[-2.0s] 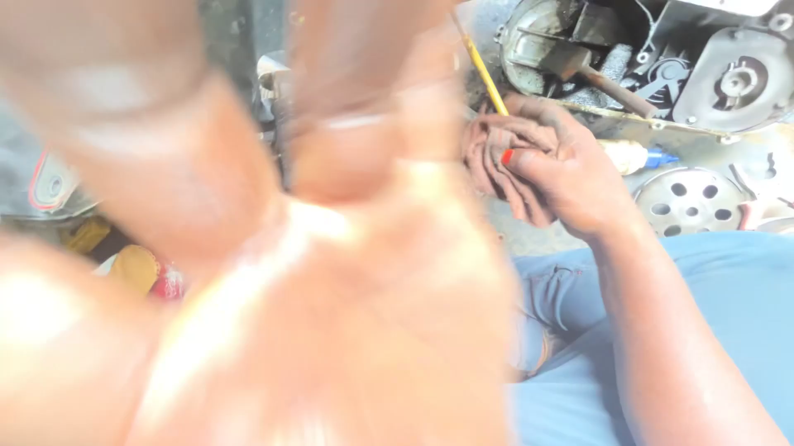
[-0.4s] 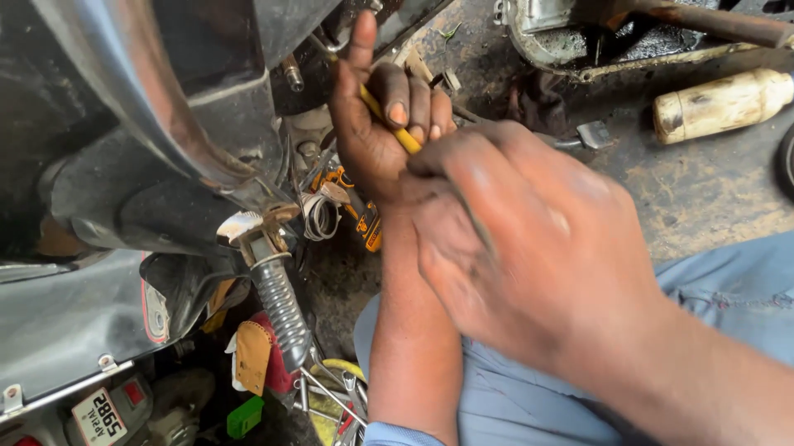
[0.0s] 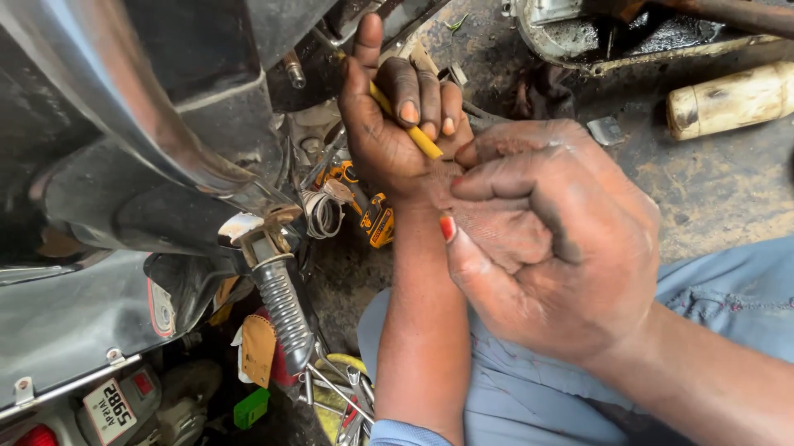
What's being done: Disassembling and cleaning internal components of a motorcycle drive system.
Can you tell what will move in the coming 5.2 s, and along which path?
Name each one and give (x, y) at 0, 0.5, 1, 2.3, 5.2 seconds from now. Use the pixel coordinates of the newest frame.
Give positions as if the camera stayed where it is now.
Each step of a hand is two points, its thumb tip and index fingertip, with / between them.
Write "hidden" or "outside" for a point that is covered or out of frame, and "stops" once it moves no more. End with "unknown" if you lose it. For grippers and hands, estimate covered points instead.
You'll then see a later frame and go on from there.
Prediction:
yellow-sleeved metal rod (screwdriver): (387, 105) (401, 97) (421, 74) (385, 105) (400, 165)
reddish-brown rag: (496, 225) (523, 165) (529, 157) (417, 196) (494, 215)
left hand: (345, 62)/(381, 17) (352, 59)/(383, 8) (294, 276)/(317, 238) (327, 282)/(377, 265) unknown
right hand: (453, 217)/(474, 173) (482, 171)/(488, 128) (487, 164)/(488, 121) (406, 199)/(411, 141) (489, 242)/(467, 176)

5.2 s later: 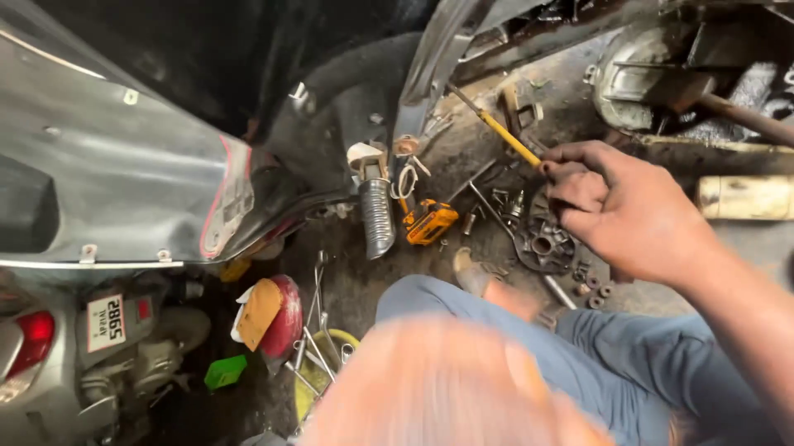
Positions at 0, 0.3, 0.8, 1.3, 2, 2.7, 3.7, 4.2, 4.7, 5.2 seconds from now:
yellow-sleeved metal rod (screwdriver): (502, 133) (503, 124) (507, 93) (511, 72) (503, 53) (501, 56) (463, 87) (461, 91) (451, 112) (513, 69)
reddish-brown rag: (577, 191) (583, 190) (603, 172) (612, 165) (600, 112) (577, 131) (483, 172) (475, 176) (458, 178) (565, 147)
right hand: (568, 212)/(558, 155) (570, 211)/(567, 153) (581, 196)/(572, 139) (572, 179)/(579, 125) (557, 108)/(564, 99) (552, 132)/(545, 103) (480, 168)/(490, 120) (472, 166)/(482, 130) (453, 178)/(471, 132) (558, 145)/(549, 100)

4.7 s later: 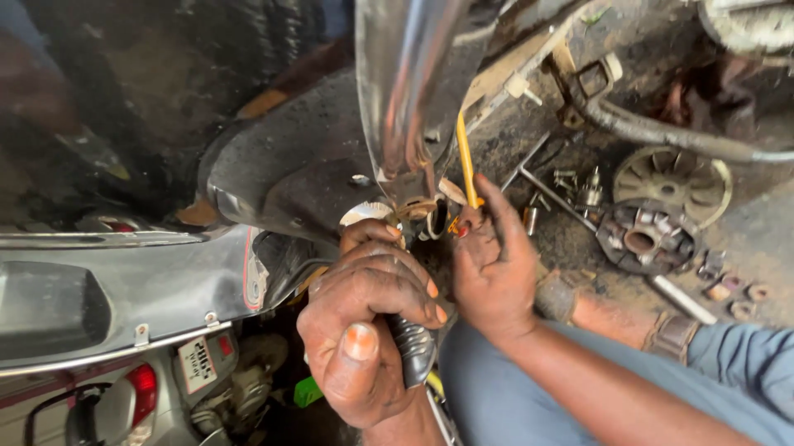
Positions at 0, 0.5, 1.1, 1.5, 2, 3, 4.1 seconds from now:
yellow-sleeved metal rod (screwdriver): (465, 155) (535, 105) (492, 122) (491, 117) (484, 126) (473, 125) (483, 138)
reddish-brown rag: (478, 235) (622, 207) (539, 226) (527, 211) (530, 246) (500, 191) (539, 226)
left hand: (365, 329)/(425, 311) (380, 321)/(421, 308) (400, 336)/(430, 319) (415, 345)/(440, 331) (383, 341)/(413, 324) (394, 322)/(416, 321) (349, 324)/(380, 311)
right hand: (473, 234)/(492, 177) (607, 203)/(591, 142) (522, 219)/(524, 168) (514, 202)/(522, 151) (512, 234)/(513, 178) (482, 174)/(487, 173) (512, 222)/(513, 206)

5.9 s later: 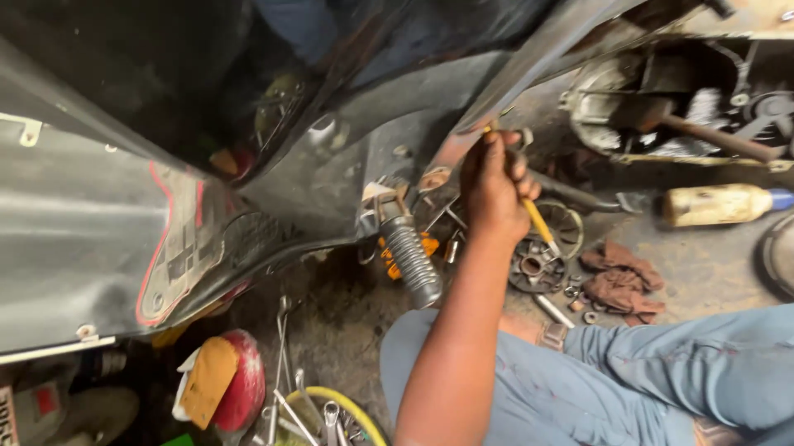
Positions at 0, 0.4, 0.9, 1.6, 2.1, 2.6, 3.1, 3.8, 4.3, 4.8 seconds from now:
yellow-sleeved metal rod (screwdriver): (526, 201) (524, 201) (520, 199) (525, 170) (520, 160) (520, 148) (521, 152) (522, 156) (534, 184) (509, 142)
reddish-brown rag: (620, 281) (620, 281) (620, 281) (620, 281) (620, 281) (620, 281) (620, 281) (620, 281) (641, 265) (543, 208)
red-handled pliers: hidden (690, 242) (708, 226) (754, 186) (772, 211) (773, 184) (752, 192) (726, 201) stops
left hand: (488, 138)/(509, 145) (486, 129)/(504, 135) (486, 130)/(505, 137) (502, 121)/(523, 130) (494, 118)/(515, 124) (495, 115)/(517, 118) (493, 117)/(518, 120) (493, 109)/(520, 111) (499, 110)/(522, 113) (494, 111)/(518, 120)

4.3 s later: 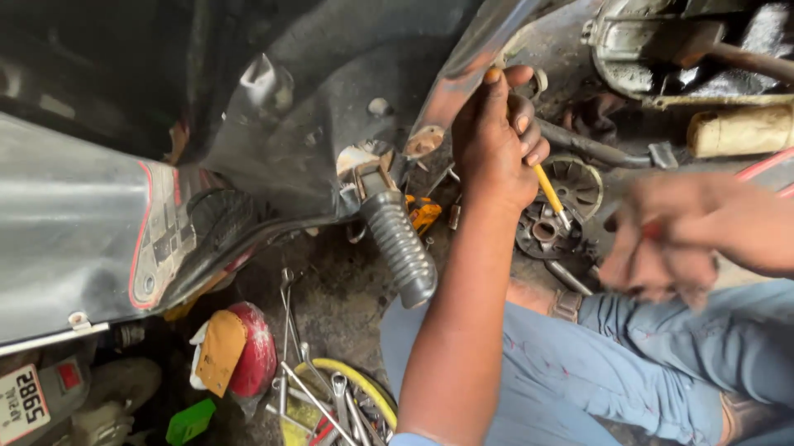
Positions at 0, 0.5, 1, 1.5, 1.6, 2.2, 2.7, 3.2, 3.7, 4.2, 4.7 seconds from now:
yellow-sleeved metal rod (screwdriver): (536, 166) (486, 125) (447, 142) (433, 171) (427, 183) (432, 112) (470, 111) (486, 120) (536, 281) (526, 287) (526, 290)
reddish-brown rag: (655, 254) (536, 196) (506, 209) (465, 223) (456, 217) (485, 204) (547, 202) (562, 217) (620, 291) (610, 295) (614, 298)
left hand: (496, 76)/(525, 78) (489, 77)/(518, 87) (522, 206)/(473, 191) (560, 240)/(508, 246) (594, 234)/(532, 245) (500, 250)/(478, 246) (416, 251)/(426, 249) (424, 237)/(427, 240) (485, 121)/(420, 126) (420, 83)/(395, 107) (410, 90)/(394, 99)
right hand: (655, 257)/(631, 246) (522, 178)/(521, 190) (501, 174)/(489, 185) (477, 176)/(472, 194) (465, 174)/(451, 185) (500, 169)/(493, 181) (564, 191)/(558, 200) (581, 208)/(583, 221) (630, 290)/(656, 303) (603, 291)/(633, 295) (601, 291)/(626, 289)

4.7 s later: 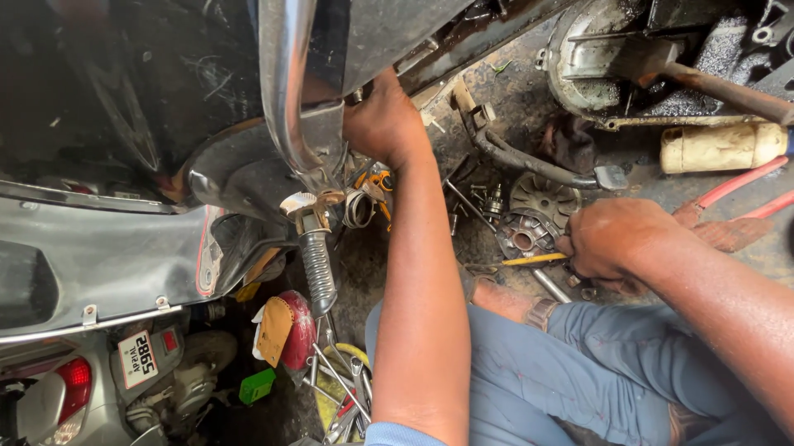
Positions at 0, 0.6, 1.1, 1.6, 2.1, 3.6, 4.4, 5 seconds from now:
yellow-sleeved metal rod (screwdriver): (527, 260) (537, 259) (575, 285) stops
reddish-brown rag: (593, 263) (596, 257) (582, 246) (601, 219) (621, 212) (511, 267) (555, 224) (485, 220)
round oil seal ring: hidden (390, 148) (444, 214) (443, 209) (439, 252) (480, 239) (459, 224) (463, 227)
left hand: (378, 62)/(370, 71) (418, 131)/(381, 147) (468, 223)/(424, 200) (447, 233)/(440, 192) (395, 272)/(462, 231) (451, 244)/(494, 219) (475, 248)/(441, 200) (482, 257)/(452, 196)
right hand: (560, 248)/(591, 248) (567, 249)/(597, 246) (554, 233)/(582, 242) (587, 209)/(585, 190) (621, 204)/(616, 199) (485, 277)/(478, 225) (577, 172)/(576, 149) (483, 231)/(501, 169)

